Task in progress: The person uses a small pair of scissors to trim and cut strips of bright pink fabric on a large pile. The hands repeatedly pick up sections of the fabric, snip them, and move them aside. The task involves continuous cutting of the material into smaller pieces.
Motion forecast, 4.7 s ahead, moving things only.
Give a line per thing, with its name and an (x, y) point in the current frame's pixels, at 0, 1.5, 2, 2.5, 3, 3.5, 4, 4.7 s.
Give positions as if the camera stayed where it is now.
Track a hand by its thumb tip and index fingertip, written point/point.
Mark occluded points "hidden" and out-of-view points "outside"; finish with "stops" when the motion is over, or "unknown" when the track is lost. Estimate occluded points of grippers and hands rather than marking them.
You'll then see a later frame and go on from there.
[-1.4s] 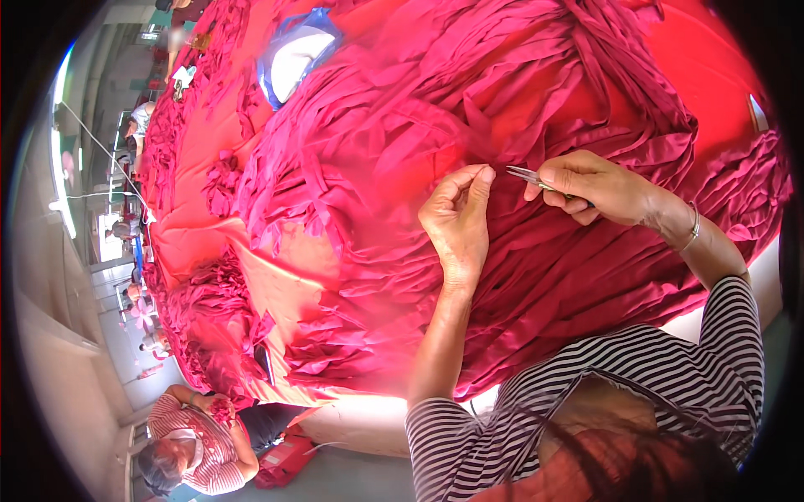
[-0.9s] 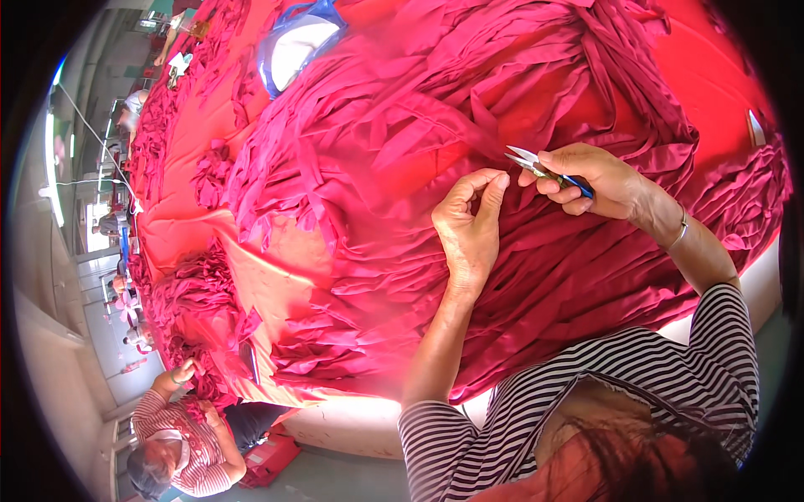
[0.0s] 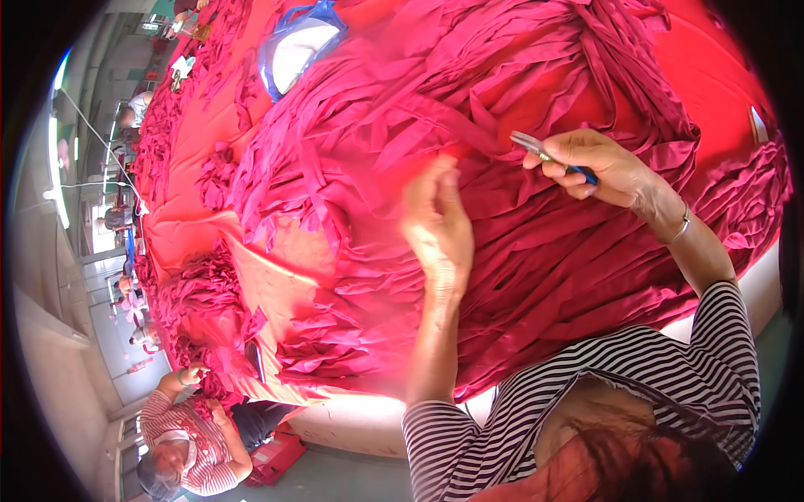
small blue-handled thread snips: (550, 157) (522, 140) (552, 99) (534, 149) (529, 151) (541, 144) (545, 127) (533, 147)
left hand: (451, 172)/(446, 163) (512, 157)/(503, 147) (511, 155)/(505, 146) (504, 157)/(499, 147) stops
right hand: (549, 146)/(531, 167) (511, 146)/(515, 140) (536, 112)/(538, 108) (535, 161)/(531, 145) (533, 159)/(525, 147) (544, 155)/(535, 136) (542, 133)/(538, 121) (537, 155)/(526, 137)

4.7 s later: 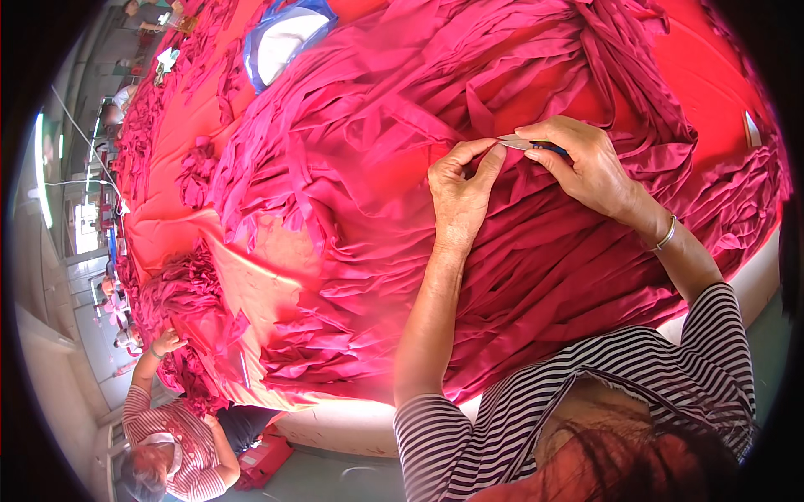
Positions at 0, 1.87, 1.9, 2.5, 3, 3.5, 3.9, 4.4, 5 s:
small blue-handled thread snips: (531, 144) (625, 141) (635, 141) (472, 96) (574, 130) (533, 170) (490, 188) (470, 184) (582, 120)
pink fabric strip: hidden hidden hidden (472, 135) (557, 144) (569, 126) (564, 133) (560, 130) hidden
left hand: (500, 150)/(497, 139) (391, 221)/(380, 207) (383, 234)/(369, 224) (460, 175)/(433, 162) (466, 153)/(471, 134) (448, 162)/(460, 143) (446, 150)/(457, 145) (446, 149)/(458, 145) (446, 157)/(457, 156)
right hand: (535, 153)/(525, 134) (620, 135)/(620, 127) (632, 140)/(631, 131) (463, 111)/(484, 111) (562, 155)/(569, 160) (553, 179)/(552, 166) (498, 197)/(502, 184) (483, 192)/(480, 173) (587, 125)/(591, 112)

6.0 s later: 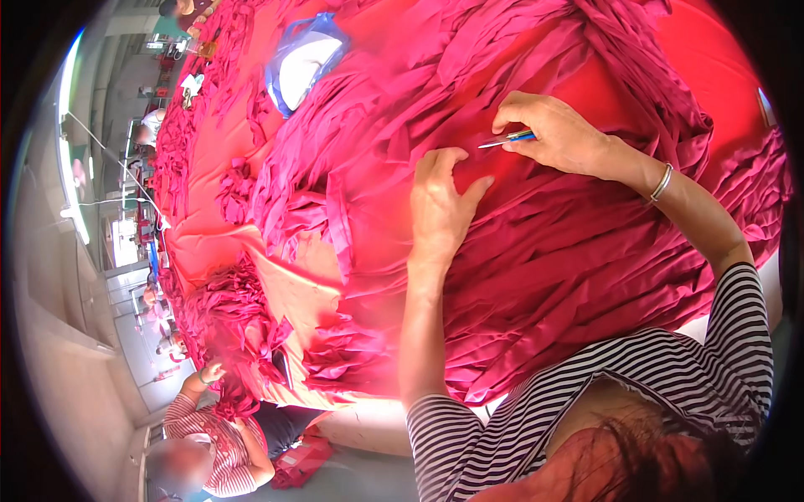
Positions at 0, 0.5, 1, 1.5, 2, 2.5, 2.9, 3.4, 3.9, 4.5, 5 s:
small blue-handled thread snips: (509, 139) (509, 154) (509, 155) (492, 157) (492, 149) (509, 112) (525, 123) (523, 145) stops
pink fabric strip: hidden hidden hidden hidden hidden (491, 138) (495, 137) (495, 154) (497, 150) stops
left hand: (476, 173)/(464, 158) (473, 180)/(466, 175) (474, 173)/(468, 171) (474, 174)/(468, 171) (455, 180)/(447, 185) (491, 158)/(483, 148) (488, 148)/(481, 138) (489, 155)/(482, 152) stops
right hand: (509, 145)/(505, 128) (511, 152)/(520, 161) (510, 155)/(516, 164) (494, 157)/(503, 169) (501, 142)/(502, 154) (505, 126)/(503, 118) (520, 131)/(520, 120) (522, 155)/(521, 140) (524, 139)/(521, 132) (526, 145)/(528, 138) (525, 149)/(525, 142)

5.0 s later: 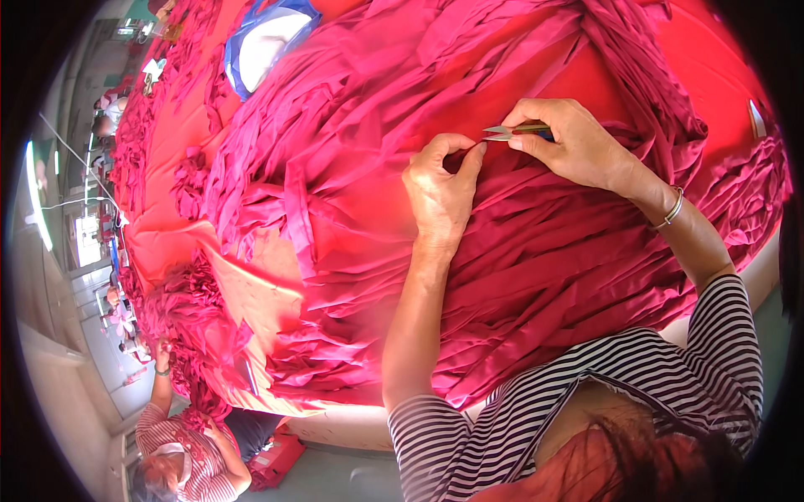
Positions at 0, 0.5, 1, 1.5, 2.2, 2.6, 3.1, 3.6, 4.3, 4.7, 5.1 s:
small blue-handled thread snips: (516, 131) (534, 113) (522, 120) (527, 125) (517, 136) (505, 122) (650, 127) (527, 83) (496, 77) (541, 100) (540, 97)
pink fabric strip: hidden hidden hidden hidden hidden hidden hidden (460, 78) (464, 110) (485, 117) (510, 103)
left hand: (479, 146)/(467, 143) (480, 147)/(468, 142) (486, 149)/(476, 139) (484, 149)/(472, 139) (482, 146)/(470, 142) (480, 137)/(474, 129) (411, 214)/(387, 217) (409, 103)/(402, 99) (446, 132)/(448, 136) (444, 134)/(437, 134) (494, 119)/(492, 100)
right hand: (515, 138)/(514, 131) (532, 120)/(530, 113) (519, 126)/(518, 120) (523, 133)/(518, 126) (512, 142)/(509, 137) (505, 125)/(501, 112) (659, 127)/(659, 119) (533, 78)/(541, 69) (497, 92)/(506, 82) (540, 118)/(548, 117) (537, 118)/(546, 120)

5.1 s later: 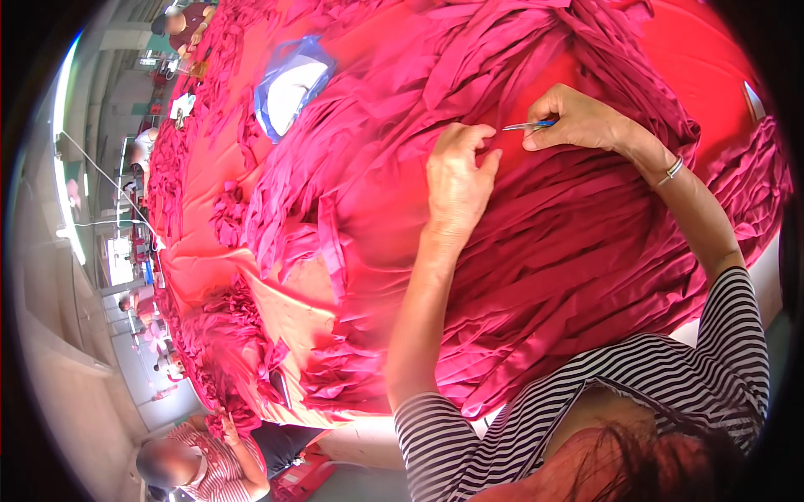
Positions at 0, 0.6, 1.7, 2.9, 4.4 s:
small blue-handled thread snips: (531, 125) (512, 132) (508, 100) (557, 152) (526, 139)
pink fabric strip: (505, 136) (486, 132) (465, 147) hidden hidden
pink fabric strip: hidden hidden hidden (515, 153) (511, 172)
left hand: (493, 151)/(488, 135) (461, 134)/(464, 134) (417, 164)/(404, 173) (486, 177)/(479, 164) (496, 191)/(485, 185)
right hand: (529, 147)/(540, 146) (517, 140)/(508, 126) (504, 110)/(504, 99) (548, 152)/(553, 136) (524, 144)/(529, 133)

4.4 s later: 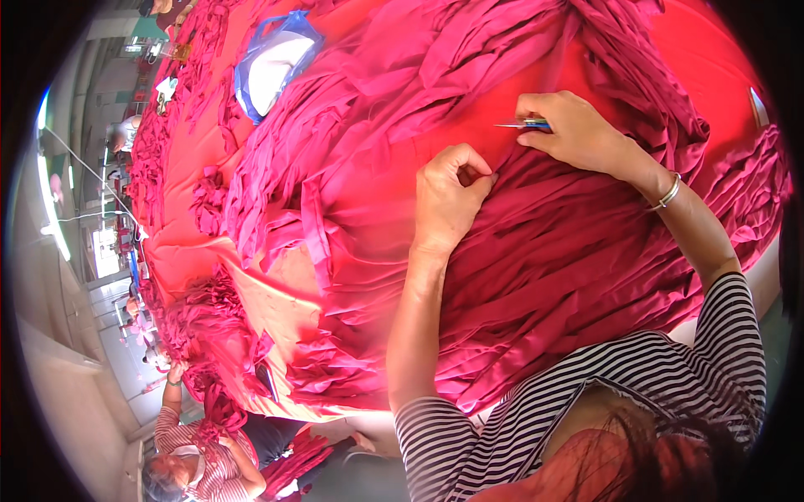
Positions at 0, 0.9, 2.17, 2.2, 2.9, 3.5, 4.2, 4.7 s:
small blue-handled thread snips: (526, 124) (535, 157) (539, 156) (539, 156) (510, 125) (530, 98) (553, 52) (553, 86)
pink fabric strip: (509, 158) (513, 155) (513, 154) (513, 154) (539, 164) hidden hidden hidden
pink fabric strip: hidden hidden hidden hidden hidden hidden (482, 69) (499, 80)
left hand: (491, 178)/(480, 172) (502, 165)/(496, 158) (501, 166)/(496, 157) (502, 166)/(497, 157) (523, 166)/(517, 161) (355, 179)/(344, 176) (441, 160)/(436, 151) (469, 79)/(465, 67)
right hand: (524, 129)/(529, 118) (537, 167)/(544, 156) (539, 164)/(542, 159) (537, 166)/(541, 160) (516, 133)/(512, 118) (531, 110)/(535, 91) (549, 58)/(552, 57) (554, 92)/(553, 85)

